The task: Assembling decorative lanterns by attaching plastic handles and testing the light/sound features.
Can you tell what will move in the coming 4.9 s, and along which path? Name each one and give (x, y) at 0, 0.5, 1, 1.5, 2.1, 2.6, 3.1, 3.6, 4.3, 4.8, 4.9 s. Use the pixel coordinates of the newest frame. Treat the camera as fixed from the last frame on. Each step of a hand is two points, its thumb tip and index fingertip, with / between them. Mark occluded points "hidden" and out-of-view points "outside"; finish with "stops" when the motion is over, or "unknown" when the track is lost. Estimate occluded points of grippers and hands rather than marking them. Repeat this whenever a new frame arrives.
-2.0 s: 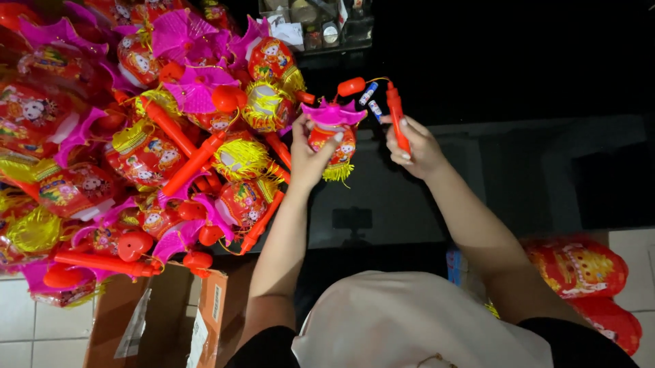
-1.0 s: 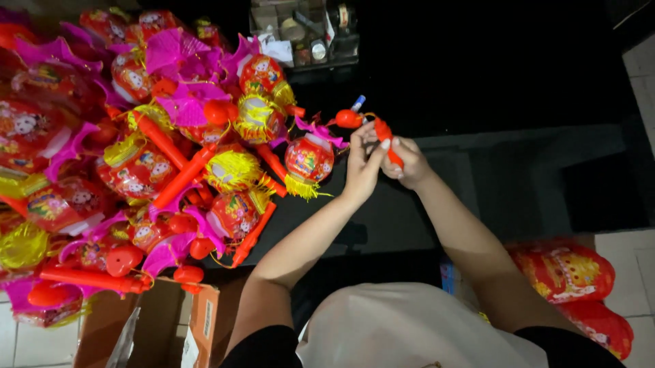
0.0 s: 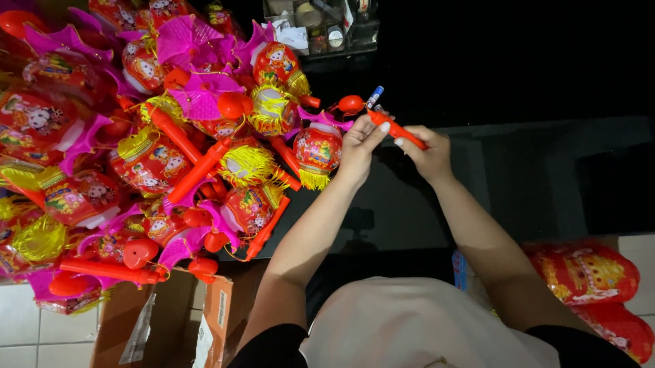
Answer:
red plastic handle tube: (400, 132) (398, 132) (397, 126) (393, 128) (396, 126) (396, 125) (394, 127) (394, 131) (388, 125) (373, 130) (374, 132)
red handle cap with cord: (372, 114) (364, 114) (359, 113) (358, 112) (358, 113) (357, 112) (357, 113) (357, 112) (366, 128) (355, 122) (357, 121)
left hand: (387, 126)/(384, 114) (376, 120)/(376, 113) (369, 115)/(366, 116) (369, 114)/(367, 115) (370, 114)/(368, 115) (368, 114)/(367, 116) (369, 114)/(367, 117) (368, 113)/(370, 114) (369, 117)/(371, 118) stops
right hand: (397, 138)/(400, 132) (403, 136)/(413, 135) (407, 131)/(409, 133) (406, 131)/(403, 134) (405, 132)/(407, 127) (401, 132)/(406, 121) (398, 134)/(400, 120) (397, 137)/(401, 134) (393, 139)/(392, 123) (396, 112)/(407, 83) (383, 121)/(392, 79)

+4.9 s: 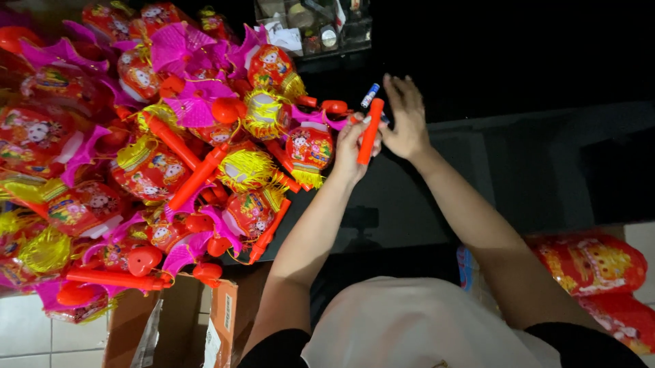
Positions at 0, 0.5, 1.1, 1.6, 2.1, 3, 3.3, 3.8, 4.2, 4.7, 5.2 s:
red plastic handle tube: (370, 131) (372, 131) (370, 130) (371, 130) (374, 128) (376, 128) (376, 130) (381, 133) (390, 134) (382, 135) (382, 136)
red handle cap with cord: (353, 121) (355, 121) (354, 118) (354, 120) (356, 120) (358, 121) (359, 122) (363, 124) (371, 129) (365, 126) (365, 126)
blue and white battery: (370, 95) (370, 95) (383, 93) hidden hidden (398, 102) (397, 100) (408, 100) (407, 113) hidden hidden
blue and white battery: hidden hidden hidden (384, 110) (395, 112) (416, 115) (415, 116) (420, 118) (425, 123) (415, 121) (414, 111)
left hand: (368, 119)/(363, 119) (372, 117)/(366, 122) (371, 116)/(367, 120) (371, 116)/(367, 119) (373, 114)/(368, 118) (378, 116)/(367, 118) (381, 117)/(369, 121) (387, 121)/(373, 128) (395, 131)/(379, 133) (391, 122)/(375, 128) (391, 121)/(376, 128)
right hand: (379, 119)/(386, 77) (373, 120)/(371, 77) (370, 117)/(373, 95) (380, 113)/(379, 90) (381, 105)/(379, 80) (401, 97)/(397, 89) (402, 98)/(400, 83) (403, 109)/(402, 97) (407, 111)/(396, 104) (400, 98)/(393, 101) (405, 103)/(396, 82)

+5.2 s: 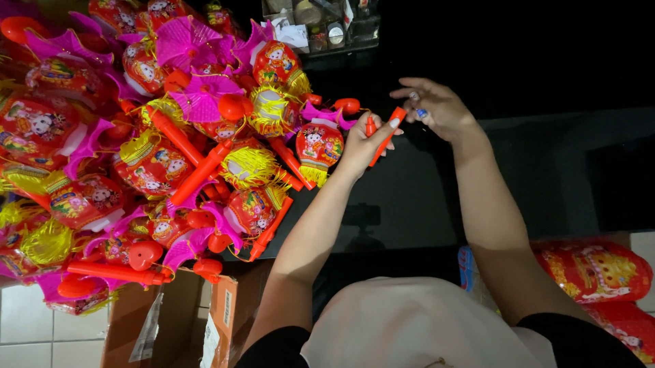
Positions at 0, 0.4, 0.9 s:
blue and white battery: (421, 111) (416, 96) (402, 99)
right hand: (411, 104)/(403, 81) (417, 79)/(414, 72) (401, 93)/(408, 78)

